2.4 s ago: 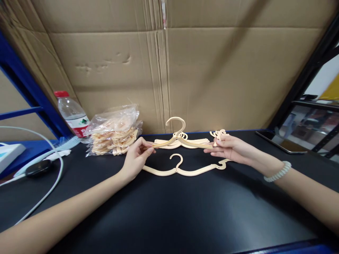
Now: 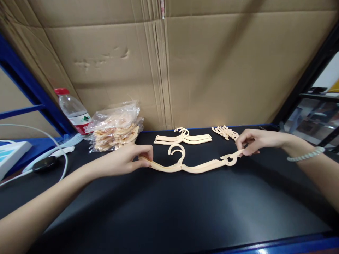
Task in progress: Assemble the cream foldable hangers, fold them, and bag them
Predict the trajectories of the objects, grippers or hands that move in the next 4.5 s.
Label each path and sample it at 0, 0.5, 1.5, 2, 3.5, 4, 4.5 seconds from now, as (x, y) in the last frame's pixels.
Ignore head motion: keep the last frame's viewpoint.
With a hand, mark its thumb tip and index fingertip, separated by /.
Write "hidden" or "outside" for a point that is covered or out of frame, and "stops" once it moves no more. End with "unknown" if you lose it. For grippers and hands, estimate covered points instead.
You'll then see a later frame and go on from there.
cream foldable hanger body: (180, 164) (180, 164) (181, 155) stops
cream foldable hanger body: (183, 140) (183, 140) (183, 140) (183, 140) (183, 137) (180, 125) (176, 137)
small cream hanger extension arm: (233, 157) (230, 156) (221, 151) (221, 149) stops
small cream hanger extension arm: hidden hidden hidden hidden (217, 131) (228, 115) (223, 126)
left hand: (150, 164)/(149, 167) (150, 170)/(148, 174) (156, 161)/(159, 161) (156, 160)/(161, 156) (165, 140)/(167, 143) (160, 140)/(161, 140) (156, 147)/(159, 144)
right hand: (242, 155)/(244, 158) (244, 166)/(243, 163) (216, 164)/(208, 151) (217, 153)/(216, 150) (221, 130)/(225, 132) (222, 129)/(227, 130) (216, 136)/(218, 139)

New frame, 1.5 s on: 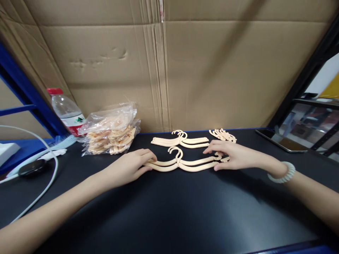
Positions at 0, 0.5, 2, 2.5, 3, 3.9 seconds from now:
cream foldable hanger body: (180, 144) (180, 144) (181, 141) (177, 129) (174, 141) (176, 142)
small cream hanger extension arm: hidden hidden (215, 135) (225, 119) (221, 130) (215, 135)
left hand: (152, 166)/(155, 165) (152, 165)/(158, 160) (162, 143)/(164, 146) (157, 144)/(158, 143) (152, 151)/(156, 147) (153, 152)/(157, 150)
right hand: (214, 168)/(206, 155) (215, 157)/(214, 154) (218, 133)/(223, 136) (220, 133)/(225, 134) (214, 140)/(216, 143) (212, 147)/(215, 148)

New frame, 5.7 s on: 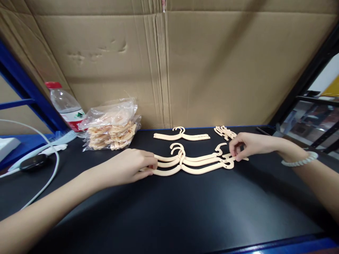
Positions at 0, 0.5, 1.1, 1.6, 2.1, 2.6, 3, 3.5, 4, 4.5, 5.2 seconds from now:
cream foldable hanger: (181, 167) (180, 159) stops
cream foldable hanger body: (181, 137) (181, 137) (181, 137) (181, 137) (181, 137) (179, 137) (180, 137) (182, 137) (183, 129) (172, 137) (174, 140)
small cream hanger extension arm: (229, 157) (223, 151) (226, 151) stops
small cream hanger extension arm: hidden hidden hidden hidden (227, 132) (239, 121) (230, 121) (224, 118) (239, 116) (230, 125) (220, 134)
left hand: (151, 169)/(152, 174) (153, 160)/(153, 163) (152, 156)/(151, 156) (150, 152)/(151, 153) (150, 153)/(152, 154) (153, 143)/(158, 142) (165, 138)/(167, 137) (170, 136)/(170, 136) (169, 132)/(169, 133) (160, 145)/(164, 143) (160, 149)/(164, 147)
right hand: (235, 160)/(235, 159) (227, 152)/(229, 153) (230, 130)/(230, 131) (228, 134)/(221, 133) (228, 131)/(224, 132) (249, 116)/(243, 115) (238, 115)/(233, 118) (223, 128)/(227, 116) (224, 126)/(226, 126) (218, 131)/(219, 133) (216, 141)/(219, 142)

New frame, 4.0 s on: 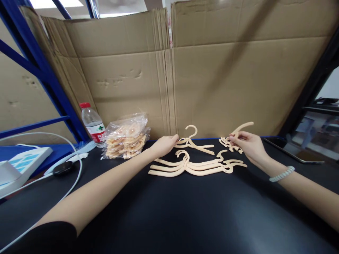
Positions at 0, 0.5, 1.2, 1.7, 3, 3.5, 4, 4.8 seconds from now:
cream foldable hanger body: (189, 140) (178, 148) (180, 151) (180, 151) (175, 142) (185, 162) (185, 159) (186, 157)
small cream hanger extension arm: (241, 128) (232, 137) (223, 146) (222, 146) (225, 144) (230, 162) (228, 159) (230, 157)
left hand: (176, 142)/(176, 144) (168, 155)/(171, 153) (167, 158)/(171, 156) (167, 158)/(172, 157) (164, 151)/(163, 153) (169, 178)/(165, 182) (171, 172)/(166, 175) (166, 174)/(166, 172)
right hand: (227, 137)/(230, 137) (221, 143)/(222, 145) (219, 152)/(222, 153) (216, 151)/(222, 153) (228, 145)/(227, 143) (235, 165)/(237, 166) (231, 164)/(234, 165) (237, 142)/(235, 141)

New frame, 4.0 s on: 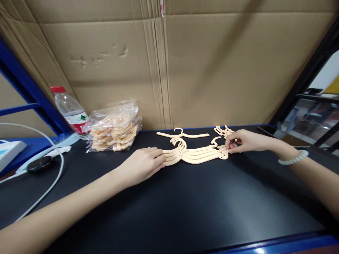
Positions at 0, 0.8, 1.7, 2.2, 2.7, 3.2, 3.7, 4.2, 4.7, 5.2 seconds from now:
cream foldable hanger body: (182, 135) (182, 135) (180, 135) (183, 132) (178, 123) (176, 133) (176, 134) (177, 137) (177, 138) (175, 134)
small cream hanger extension arm: hidden hidden (227, 131) (230, 121) (220, 117) (229, 119) (223, 128) (222, 129) (221, 129) (225, 127)
left hand: (165, 163)/(160, 167) (159, 166)/(160, 163) (163, 137)/(166, 136) (173, 135)/(171, 133) (165, 136)/(163, 134) (161, 146)/(164, 141) (161, 147)/(165, 144) stops
right hand: (227, 152)/(229, 153) (233, 130)/(230, 129) (228, 132)/(226, 135) (237, 118)/(233, 120) (232, 117)/(228, 119) (217, 131)/(218, 131) (215, 138)/(216, 139) (214, 140)/(217, 142) (213, 143)/(217, 142) (213, 139)/(215, 138)

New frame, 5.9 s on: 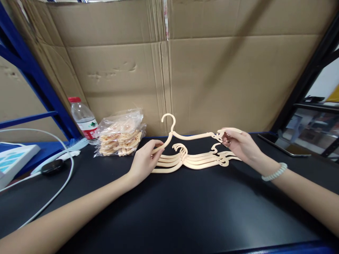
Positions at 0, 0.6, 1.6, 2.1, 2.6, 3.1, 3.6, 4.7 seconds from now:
cream foldable hanger: (183, 164) (183, 164) (183, 164) (179, 160) (186, 153) stops
cream foldable hanger body: (183, 160) (183, 160) (183, 160) (180, 155) (186, 149) stops
cream foldable hanger body: (183, 157) (183, 157) (183, 157) (182, 151) (187, 146) stops
cream foldable hanger body: (182, 154) (182, 154) (182, 154) (182, 148) (187, 143) stops
cream foldable hanger body: (172, 133) (182, 159) (180, 157) (180, 157) (186, 150) stops
small cream hanger extension arm: (214, 147) (214, 147) (214, 147) (210, 141) (217, 139) hidden hidden hidden
small cream hanger extension arm: (225, 132) (228, 157) (223, 154) hidden hidden hidden hidden (229, 150)
left hand: (162, 149)/(163, 146) (164, 166)/(161, 168) (162, 165)/(162, 164) (171, 166)/(172, 151) (180, 158)/(179, 146) (181, 158)/(180, 145) (181, 158)/(179, 145) (175, 164)/(174, 149)
right hand: (225, 131)/(222, 133) (232, 157)/(233, 155) (225, 151)/(221, 151) (202, 167)/(198, 148) (207, 157)/(204, 144) (218, 153)/(215, 135) (220, 160)/(213, 141) (229, 139)/(223, 141)

